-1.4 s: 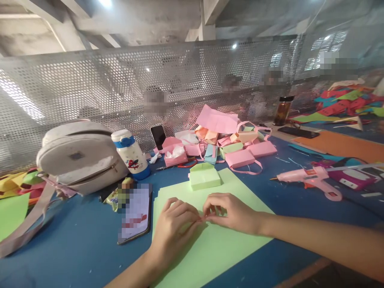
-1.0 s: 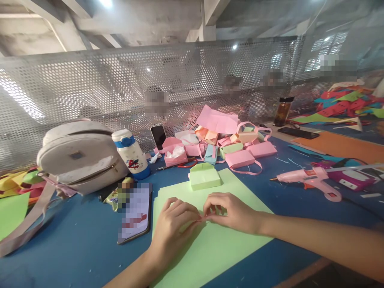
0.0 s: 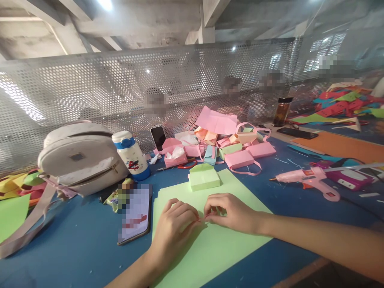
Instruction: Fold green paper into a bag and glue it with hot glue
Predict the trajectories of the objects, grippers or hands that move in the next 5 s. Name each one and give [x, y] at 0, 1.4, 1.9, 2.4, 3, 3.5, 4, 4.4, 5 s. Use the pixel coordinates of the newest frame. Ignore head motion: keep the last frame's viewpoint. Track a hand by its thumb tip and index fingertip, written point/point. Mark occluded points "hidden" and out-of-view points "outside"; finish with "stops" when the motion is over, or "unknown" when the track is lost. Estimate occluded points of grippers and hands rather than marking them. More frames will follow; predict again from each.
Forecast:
pink paper strip: [202, 220] [202, 203] [201, 203] [204, 208] [209, 213] [205, 209] stops
pink hot glue gun: [308, 178] [308, 178] [308, 178] [308, 178] [304, 177] [255, 185] [193, 196] [182, 200] [183, 201]
left hand: [201, 218]/[198, 226] [195, 207]/[194, 222] [192, 204]/[183, 224] [192, 213]/[182, 226] [195, 212]/[192, 223] [190, 217]/[187, 213] [189, 231]/[190, 233] stops
right hand: [205, 220]/[206, 220] [209, 194]/[213, 198] [210, 193]/[217, 197] [259, 220]/[270, 227] [310, 194]/[311, 190] [257, 194]/[270, 204] [206, 199]/[220, 204] [198, 202]/[217, 205] [200, 203]/[218, 204]

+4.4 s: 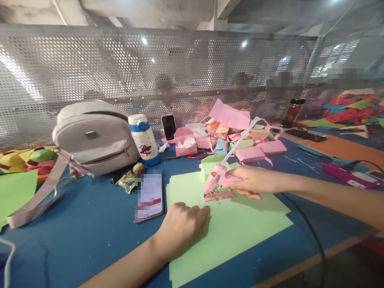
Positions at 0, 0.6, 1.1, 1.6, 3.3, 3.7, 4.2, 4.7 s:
pink hot glue gun: [219, 178] [220, 178] [221, 176] [227, 173] hidden [249, 171] [225, 174] [225, 177]
right hand: [221, 186]/[237, 191] [223, 187]/[238, 190] [223, 184]/[226, 189] [229, 182]/[242, 187] unknown

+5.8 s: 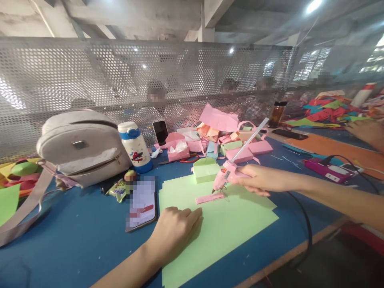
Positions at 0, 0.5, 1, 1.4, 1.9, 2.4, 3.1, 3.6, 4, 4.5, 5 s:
pink hot glue gun: [227, 174] [242, 169] [240, 169] [225, 171] [208, 176] [208, 178] [208, 181] [215, 179] [231, 174] [239, 174] [240, 176]
right hand: [230, 182]/[246, 187] [245, 178]/[267, 184] [244, 177]/[251, 187] [229, 180]/[231, 185] [212, 185]/[222, 189] [210, 185]/[223, 191] [210, 186]/[227, 191] [218, 185]/[235, 189] [234, 182]/[252, 186] [240, 182]/[255, 187] [241, 181]/[256, 189]

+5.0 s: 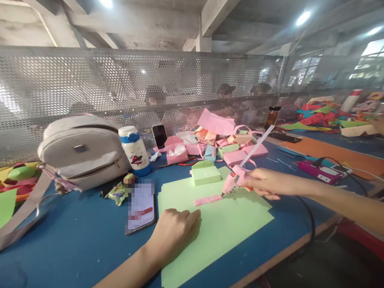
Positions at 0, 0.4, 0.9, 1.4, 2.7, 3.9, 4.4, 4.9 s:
pink hot glue gun: [236, 177] [229, 175] [207, 182] [215, 179] [274, 163] [287, 171] stops
left hand: [196, 214]/[196, 218] [196, 215]/[196, 218] [195, 215]/[196, 217] [196, 215]/[196, 219] [196, 213]/[196, 218] [190, 202]/[191, 205] [196, 203]/[196, 203] [196, 201]/[196, 203]
right hand: [237, 182]/[251, 190] [230, 180]/[242, 189] [207, 188]/[222, 195] [216, 184]/[230, 192] [273, 166]/[272, 176] [298, 202]/[288, 203] [228, 189]/[231, 196] [225, 188]/[229, 195]

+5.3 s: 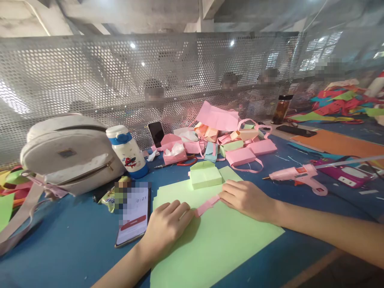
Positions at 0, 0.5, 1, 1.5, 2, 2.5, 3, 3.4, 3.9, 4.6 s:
pink paper strip: [208, 205] [208, 205] [209, 205] [208, 206] [207, 209] [218, 198] [222, 194] [208, 189] [200, 192] [199, 191]
green folded paper bag: [205, 175] [205, 175] [205, 175] [205, 175] [205, 175] [205, 176] [204, 180] [199, 186] [195, 189] [196, 188]
left hand: [192, 213]/[192, 215] [193, 213]/[193, 215] [194, 214]/[194, 215] [192, 212]/[194, 216] [193, 213]/[195, 215] [188, 182]/[197, 180] [208, 177]/[204, 175] [201, 186]/[199, 182] [194, 185]/[199, 185] [195, 185]/[202, 182]
right hand: [223, 195]/[227, 201] [222, 195]/[227, 200] [223, 194]/[226, 200] [216, 202]/[219, 205] [217, 199]/[219, 206] [228, 189]/[234, 194] [231, 181]/[237, 188] [222, 176]/[217, 183] [208, 179]/[203, 182] [205, 177]/[201, 180]

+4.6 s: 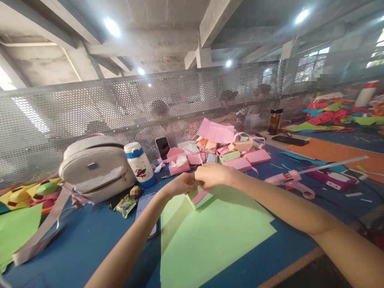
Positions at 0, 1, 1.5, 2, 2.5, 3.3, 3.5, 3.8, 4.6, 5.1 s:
pink paper strip: [201, 196] [202, 175] [201, 190] [204, 194] [217, 202] [218, 202] [217, 202] [209, 197] stops
green folded paper bag: [199, 196] [197, 175] [196, 187] [200, 190] [209, 195] [208, 195] [208, 196] [203, 193] [202, 195] [203, 196]
left hand: [197, 190]/[203, 189] [198, 175]/[195, 173] [197, 191]/[192, 187] [199, 197]/[195, 192] [205, 209]/[210, 201] [205, 210]/[215, 204] [206, 209]/[212, 202] [204, 198]/[200, 194] stops
right hand: [206, 184]/[203, 187] [218, 190]/[206, 183] [218, 217]/[203, 199] [219, 217]/[204, 202] [225, 189]/[228, 188] [225, 189]/[229, 188] [225, 188]/[227, 188] [220, 200]/[213, 198] [223, 218]/[209, 206] [222, 202]/[209, 189]

